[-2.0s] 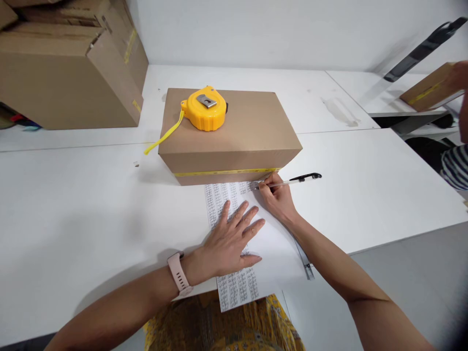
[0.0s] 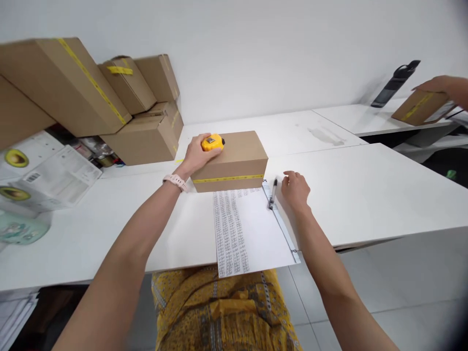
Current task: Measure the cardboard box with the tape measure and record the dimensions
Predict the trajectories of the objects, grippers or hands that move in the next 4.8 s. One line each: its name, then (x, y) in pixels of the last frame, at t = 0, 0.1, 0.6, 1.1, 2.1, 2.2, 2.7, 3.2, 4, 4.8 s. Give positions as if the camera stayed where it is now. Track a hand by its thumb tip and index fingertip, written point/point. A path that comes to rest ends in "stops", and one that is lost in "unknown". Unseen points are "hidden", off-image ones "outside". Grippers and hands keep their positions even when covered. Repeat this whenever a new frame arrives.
yellow tape measure: (213, 143) (217, 144) (215, 151) (162, 142) (170, 143) (170, 144) (177, 186) (214, 182) (175, 193) (207, 201)
cardboard box with yellow tape: (230, 161) (230, 161) (230, 161) (230, 161) (230, 161) (230, 161) (230, 161) (230, 161) (230, 161) (222, 146)
left hand: (219, 148)/(212, 136) (221, 142)/(219, 139) (213, 139)/(220, 148) (154, 126)/(166, 137) (167, 134)/(171, 139) (167, 134)/(172, 140) (172, 180)/(189, 177) (209, 163)/(221, 171) (183, 191)/(178, 180) (209, 195)/(211, 188)
right hand: (287, 178)/(282, 175) (293, 169)/(287, 164) (235, 135)/(228, 154) (268, 123)/(272, 125) (247, 142)/(251, 149) (248, 141)/(251, 150) (244, 122)/(245, 132) (217, 126)/(222, 133) (254, 114)/(251, 124) (239, 115)/(245, 127)

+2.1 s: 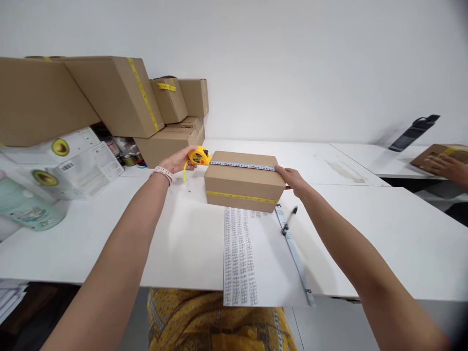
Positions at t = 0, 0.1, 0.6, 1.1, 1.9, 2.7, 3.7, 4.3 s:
yellow tape measure: (199, 156) (199, 156) (205, 200) (242, 202) (201, 207) (235, 221) (249, 229) (248, 238)
cardboard box with yellow tape: (244, 180) (244, 180) (244, 180) (244, 180) (244, 180) (247, 167) (247, 165) (246, 170)
left hand: (201, 148)/(202, 152) (201, 148)/(203, 154) (208, 196)/(220, 194) (248, 185)/(253, 194) (215, 207)/(207, 194) (244, 218)/(241, 209) (256, 227)/(255, 221) (257, 242)/(253, 229)
right hand: (275, 167)/(277, 174) (275, 167)/(277, 175) (276, 149)/(276, 158) (246, 148)/(248, 154) (288, 143)/(280, 151) (273, 142)/(276, 153) (266, 148)/(255, 142) (264, 150)/(259, 140)

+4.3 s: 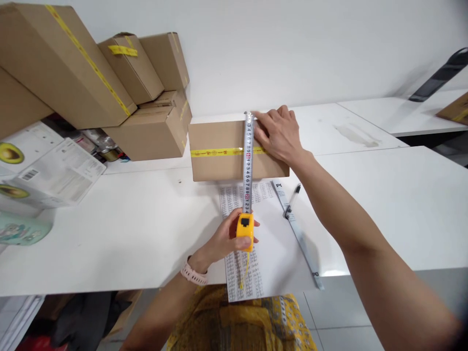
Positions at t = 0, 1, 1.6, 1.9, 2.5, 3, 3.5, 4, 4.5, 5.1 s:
yellow tape measure: (245, 232) (256, 278) (231, 212) (226, 211) stops
pen with black cap: (292, 201) (292, 201) (295, 203) (343, 194) (298, 194) (295, 188) stops
cardboard box with yellow tape: (239, 151) (233, 162) stops
left hand: (255, 240)/(250, 220) (267, 310)/(246, 232) (233, 218)/(236, 200) (276, 246)/(275, 219) (284, 248)/(280, 217) stops
right hand: (255, 124)/(249, 111) (278, 224)/(268, 222) (292, 194)/(290, 191) (325, 188)/(315, 182) (270, 195)/(274, 202) (268, 192)/(277, 196) stops

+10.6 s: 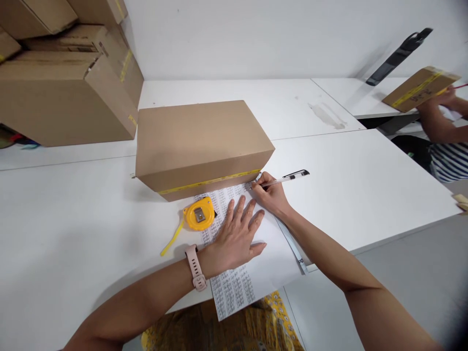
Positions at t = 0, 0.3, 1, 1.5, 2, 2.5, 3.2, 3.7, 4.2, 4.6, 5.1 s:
yellow tape measure: (200, 214) (200, 214) (200, 214) (200, 214) (200, 214) (200, 214) (219, 216) (124, 156) (65, 142) (105, 135) (114, 156)
pen with black cap: (281, 179) (280, 180) (281, 179) (281, 179) (308, 178) (276, 193) stops
right hand: (253, 185)/(260, 188) (252, 185)/(260, 188) (253, 185)/(261, 188) (253, 185)/(261, 188) (275, 168)/(278, 174) (287, 174)/(275, 160) (251, 219)/(239, 219) (310, 110)/(307, 130) (252, 111)/(254, 123) (241, 115)/(240, 132) (245, 94)/(248, 111)

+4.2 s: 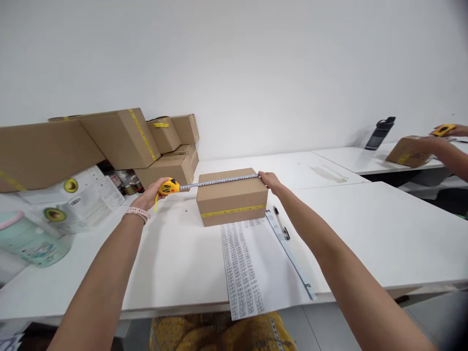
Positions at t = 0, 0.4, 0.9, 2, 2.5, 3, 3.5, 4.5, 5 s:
yellow tape measure: (170, 187) (185, 185) (187, 193) (245, 221) (190, 226) (202, 217) (228, 240) (237, 274) (249, 298)
cardboard box with yellow tape: (232, 196) (232, 196) (232, 196) (232, 196) (226, 195) (227, 181) (227, 181) (224, 199) (223, 199)
right hand: (258, 172)/(260, 178) (251, 174)/(252, 183) (253, 165)/(255, 172) (231, 167)/(230, 170) (256, 180)/(252, 180) (243, 156)/(244, 164) (241, 160)/(232, 157) (236, 191)/(240, 183) (281, 176)/(269, 180)

